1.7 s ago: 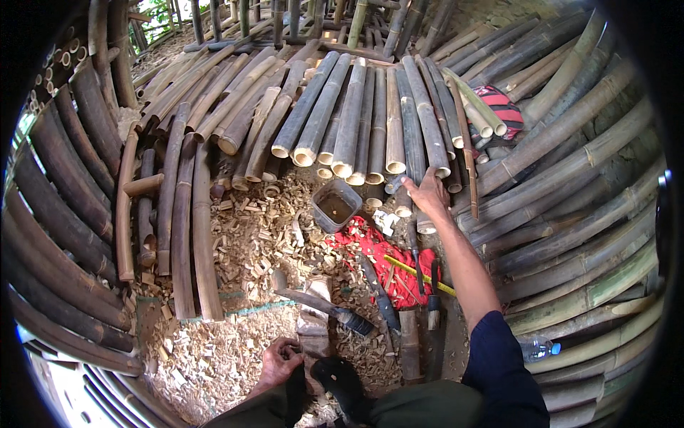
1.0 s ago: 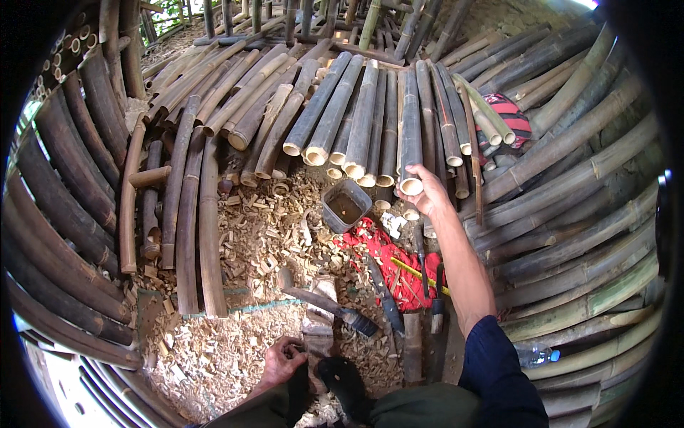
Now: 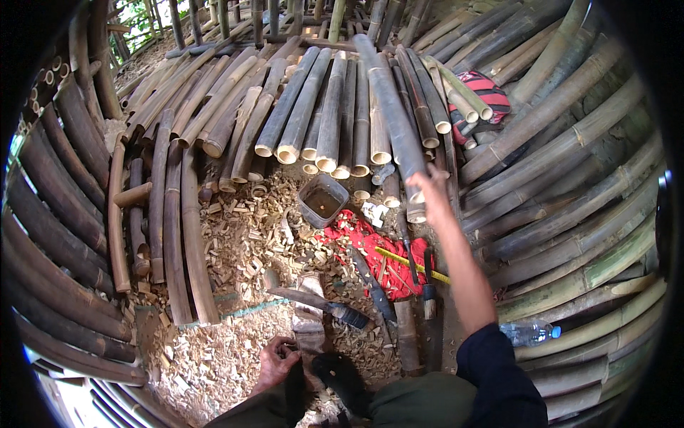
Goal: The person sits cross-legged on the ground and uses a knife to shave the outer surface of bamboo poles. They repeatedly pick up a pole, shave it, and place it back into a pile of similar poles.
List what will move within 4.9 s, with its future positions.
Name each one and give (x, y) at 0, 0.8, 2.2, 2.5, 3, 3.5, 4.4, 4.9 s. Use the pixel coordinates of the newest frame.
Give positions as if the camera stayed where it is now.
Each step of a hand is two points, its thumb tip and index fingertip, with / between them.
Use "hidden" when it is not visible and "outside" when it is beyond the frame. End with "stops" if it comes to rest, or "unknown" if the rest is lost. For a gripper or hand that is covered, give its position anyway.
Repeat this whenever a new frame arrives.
dark grey bamboo pole: (393, 113) (413, 104) (413, 104) (410, 100) (418, 123) (243, 298) (236, 339) (236, 341)
large knife with black handle: (322, 305) (322, 305) (322, 305) (322, 305) (322, 305) (322, 305) (325, 301) (354, 291)
left hand: (300, 354)/(294, 345) (302, 354)/(297, 345) (299, 354)/(294, 346) (299, 354)/(294, 346) (300, 353)/(295, 344) (255, 323)/(250, 298) (267, 362)/(260, 360) (258, 351)/(256, 335)
right hand: (410, 178)/(415, 164) (421, 190)/(437, 184) (425, 163)/(439, 163) (415, 151)/(437, 148) (427, 170)/(422, 170) (364, 351)/(354, 317) (355, 327)/(358, 304) (370, 328)/(372, 315)

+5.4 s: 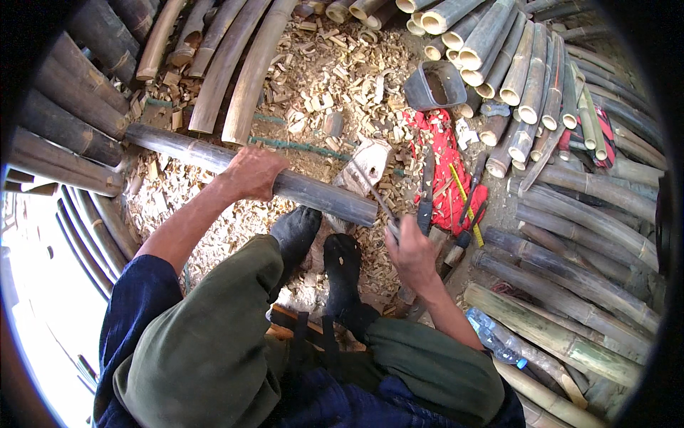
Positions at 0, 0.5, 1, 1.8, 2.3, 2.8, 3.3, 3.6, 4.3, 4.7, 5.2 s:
large knife with black handle: (379, 200) (364, 194) (358, 179) (356, 180) (376, 199) (378, 196) (366, 194) (379, 196) (381, 197) (366, 182) (378, 198)
left hand: (267, 186)/(275, 174) (268, 179)/(275, 170) (271, 177)/(275, 171) (270, 175)/(274, 170) (276, 175)/(280, 163) (273, 179)/(277, 159) (271, 183)/(277, 170) (275, 179)/(283, 165) (276, 175)/(280, 165) (268, 189)/(275, 166) (268, 188)/(276, 174)

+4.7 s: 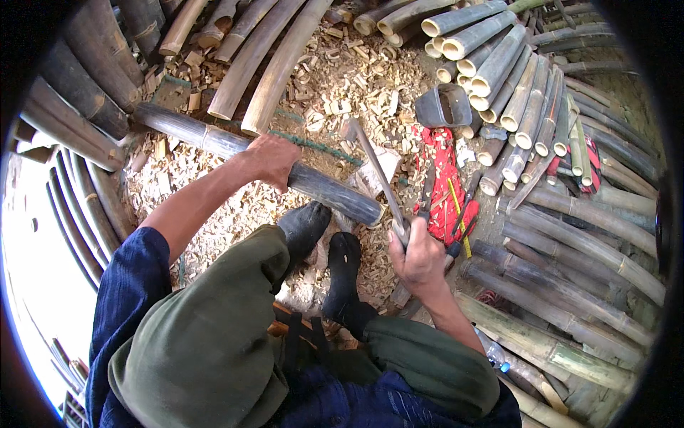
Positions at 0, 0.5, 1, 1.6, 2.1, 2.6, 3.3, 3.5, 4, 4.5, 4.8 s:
large knife with black handle: (383, 184) (385, 201) (375, 195) (391, 190) (381, 205) (379, 197) (374, 192) (390, 191) (385, 202) (373, 194) (388, 208)
left hand: (277, 183)/(286, 162) (277, 182)/(285, 169) (282, 171)/(290, 160) (285, 168)/(292, 157) (286, 167)/(293, 156) (288, 167)/(295, 155) (273, 179)/(281, 163) (276, 177)/(283, 165) (281, 169)/(286, 162) stops

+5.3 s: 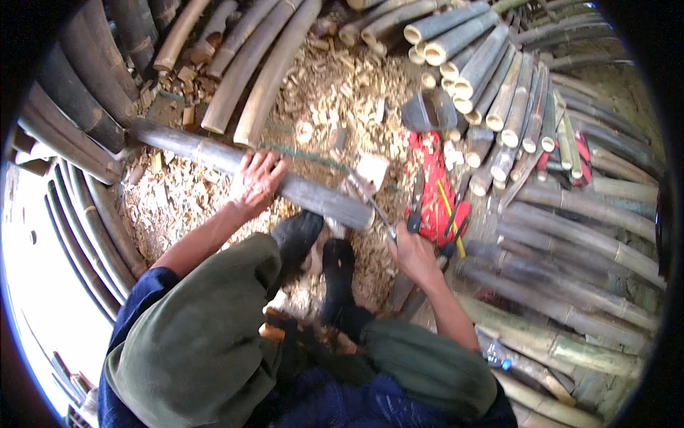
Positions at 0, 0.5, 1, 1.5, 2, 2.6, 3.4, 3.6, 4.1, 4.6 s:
dark grey bamboo pole: (253, 171) (251, 174) (249, 177) (251, 176) (254, 163) (224, 103) (252, 171) (253, 175) (254, 170) (258, 169)
large knife with black handle: (377, 209) (373, 204) (370, 193) (393, 219) hidden hidden (378, 207) (371, 195) (372, 214) (367, 206)
left hand: (279, 179)/(286, 155) (271, 179)/(281, 170) (277, 185)/(282, 172) (272, 191)/(281, 172) (232, 171)/(243, 148) (221, 81)/(215, 77) (267, 193)/(281, 166) (262, 193)/(271, 176) (267, 188)/(272, 174) (273, 186)/(277, 175)
right hand: (389, 236)/(402, 230) (390, 241)/(403, 234) (390, 241)/(402, 233) (377, 259)/(392, 244) (352, 303)/(363, 295) (367, 330)/(376, 325) (389, 253)/(400, 244) (382, 242)/(395, 232) (374, 234)/(388, 229) (384, 243)/(395, 235)

